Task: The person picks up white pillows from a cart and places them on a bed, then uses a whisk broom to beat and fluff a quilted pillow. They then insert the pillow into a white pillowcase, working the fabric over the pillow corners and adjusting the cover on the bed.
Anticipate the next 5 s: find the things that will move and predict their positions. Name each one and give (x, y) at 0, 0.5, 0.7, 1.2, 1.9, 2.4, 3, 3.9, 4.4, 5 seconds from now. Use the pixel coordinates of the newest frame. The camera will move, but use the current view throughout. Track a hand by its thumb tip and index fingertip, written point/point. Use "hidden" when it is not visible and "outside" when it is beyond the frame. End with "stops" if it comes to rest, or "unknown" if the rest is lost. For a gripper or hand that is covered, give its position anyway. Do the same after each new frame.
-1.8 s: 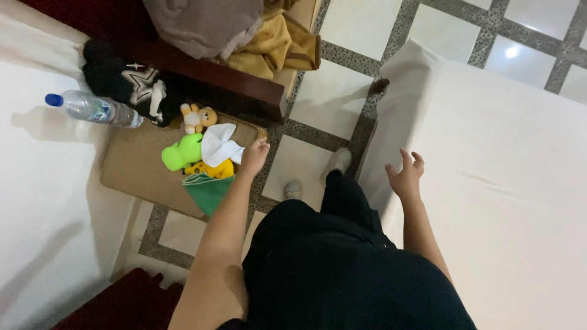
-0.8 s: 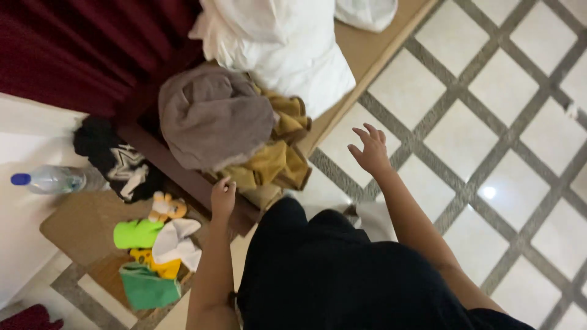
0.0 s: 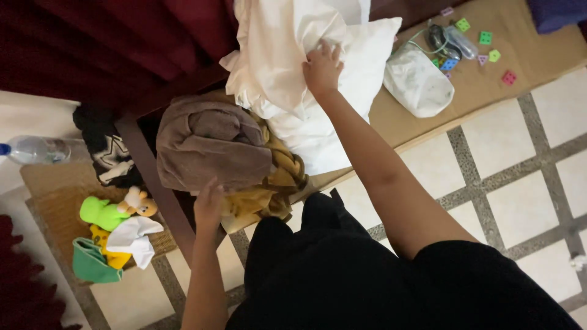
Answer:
bundle of cream pillowcases: (280, 53) (261, 83) (238, 123) (234, 102) (217, 137) (258, 113) (221, 189) outside outside outside
plain white pillow: (330, 105) (330, 105) (330, 105) (330, 105) (317, 116) (370, 116) (364, 109) (271, 235) outside outside
left hand: (220, 188)/(214, 179) (244, 140)/(244, 149) (205, 176)/(199, 172) (242, 133)/(233, 141) (197, 180)/(186, 176) (238, 151)/(230, 136) (202, 253)/(191, 242) outside outside outside
right hand: (302, 71)/(310, 52) (281, 133)/(275, 128) (308, 57)/(327, 14) (263, 172)/(255, 162) (307, 89)/(315, 71) (387, 100)/(396, 90) (351, 125)/(360, 109) outside outside outside

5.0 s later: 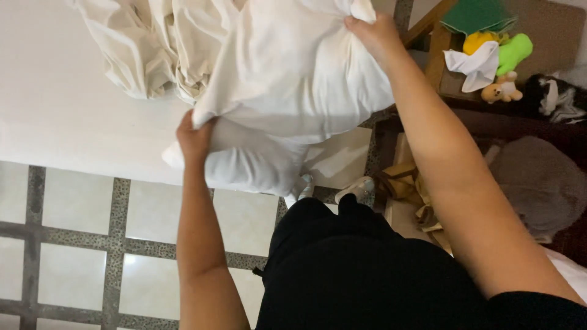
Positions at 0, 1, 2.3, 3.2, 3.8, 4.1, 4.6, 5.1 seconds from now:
plain white pillow: (289, 87) (154, 80) stops
quilted white pillow: (569, 270) (569, 270) (520, 310) (535, 172) (408, 24) outside outside outside
left hand: (214, 117)/(204, 109) (343, 169)/(351, 159) (438, 216)/(444, 205) (383, 118)/(393, 103) (284, 43)/(280, 29) outside outside outside
right hand: (348, 20)/(350, 18) (443, 254)/(459, 258) (499, 316)/(502, 314) (567, 234)/outside (477, 27)/outside outside outside outside

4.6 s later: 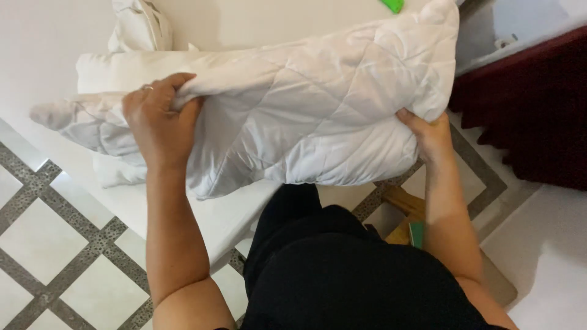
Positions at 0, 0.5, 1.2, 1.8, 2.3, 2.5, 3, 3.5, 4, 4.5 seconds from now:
quilted white pillow: (289, 110) (250, 63) outside (223, 61) (224, 72) (224, 72) (221, 73) (230, 73) stops
whisk broom with green handle: (392, 5) (392, 5) outside outside outside outside (230, 8) (195, 73) (206, 116) (205, 145)
left hand: (198, 100)/(190, 84) (196, 99)/(164, 90) (200, 20)/(200, 33) (186, 160)/(172, 165) (180, 165)/(185, 170) (184, 165)/(187, 169) (185, 168)/(185, 171) (184, 186)/(182, 185) (182, 191)/(180, 188) (175, 193)/(174, 189)
right hand: (400, 111)/(406, 92) (331, 45)/(334, 38) (380, 15)/(386, 3) (362, 67)/(369, 56) (303, 18)/(315, 16) (302, 81)/(305, 74) (307, 103)/(313, 95) (309, 117)/(306, 103) (328, 127)/(326, 120) (324, 122)/(322, 114)

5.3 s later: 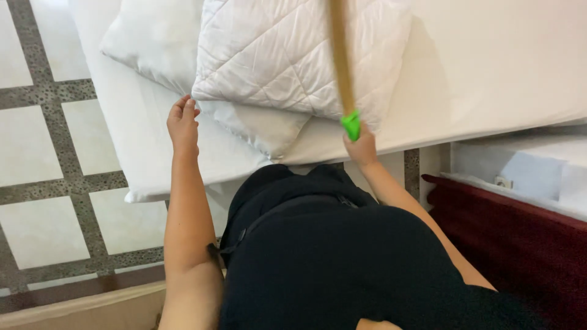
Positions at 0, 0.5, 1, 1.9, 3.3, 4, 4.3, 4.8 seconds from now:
whisk broom with green handle: (340, 55) (433, 75) (446, 93) (471, 117) (420, 101) (345, 54) (288, 62) (271, 67)
left hand: (191, 101)/(191, 97) (206, 86)/(201, 79) (222, 86)/(218, 78) (233, 85)/(229, 77) (231, 84)/(222, 75) (207, 90)/(197, 84) (199, 98)/(191, 91) (185, 104)/(178, 98)
right hand: (345, 133)/(352, 126) (374, 131)/(385, 125) (382, 141)/(391, 139) (409, 147)/(413, 148) (369, 157)/(374, 158) (354, 140)/(361, 135) (335, 144)/(340, 137) (333, 152)/(338, 146)

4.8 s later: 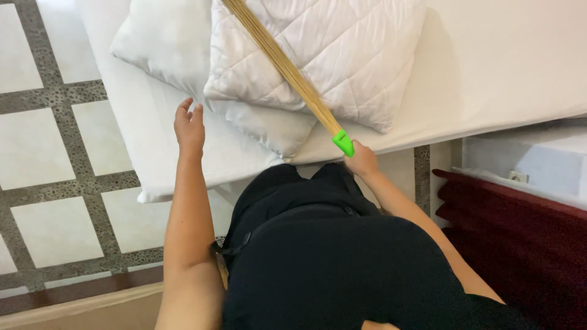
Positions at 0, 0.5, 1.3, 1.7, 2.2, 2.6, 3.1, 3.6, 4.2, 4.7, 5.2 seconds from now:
quilted white pillow: (314, 48) (314, 48) (314, 48) (314, 48) (314, 48) (322, 32) (341, 36) (317, 69) (428, 95) (310, 58) (286, 43)
whisk broom with green handle: (283, 66) (263, 78) (342, 39) (399, 35) (449, 52) (573, 28) outside outside outside outside (513, 12)
left hand: (200, 106)/(191, 99) (194, 107)/(185, 99) (213, 87)/(205, 80) (229, 72)/(220, 64) (238, 65)/(214, 50) (236, 72)/(221, 87) (256, 83)/(252, 96) (288, 116)/(287, 127) (285, 160)/(283, 167) (198, 39)/(204, 37) (273, 121)/(247, 104)
right hand: (346, 151)/(352, 144) (354, 149)/(359, 144) (357, 152)/(362, 150) (364, 160)/(369, 155) (372, 163)/(379, 164) (439, 119)/(456, 114) (403, 115)/(402, 117) (375, 133)/(388, 122) outside unknown

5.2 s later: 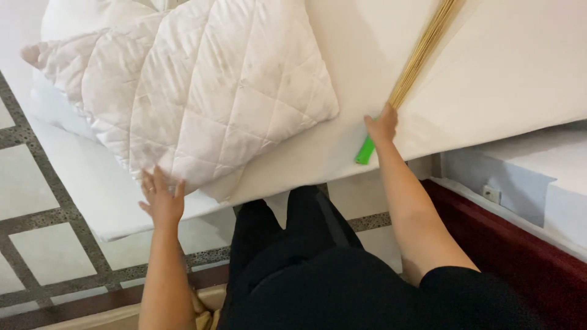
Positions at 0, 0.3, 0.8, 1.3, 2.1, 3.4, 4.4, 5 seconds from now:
quilted white pillow: (197, 87) (197, 87) (197, 87) (205, 99) (195, 116) (187, 126) (184, 129) (192, 142)
whisk broom with green handle: (420, 57) (415, 62) (343, 85) (301, 119) (337, 191) (146, 185) (65, 248) (93, 274)
left hand: (184, 182)/(155, 167) (162, 208)/(145, 208) (181, 200)/(155, 197) (171, 203)/(147, 204) (155, 202)/(154, 204) (160, 201)/(159, 201) (175, 206)/(171, 201) (182, 233)/(182, 226)
right hand: (361, 118)/(382, 105) (363, 138)/(380, 135) (362, 155)/(368, 155) (335, 177)/(342, 174) (336, 185)/(341, 187) (275, 204)/(282, 196) (261, 189)/(267, 181) (281, 184)/(282, 173)

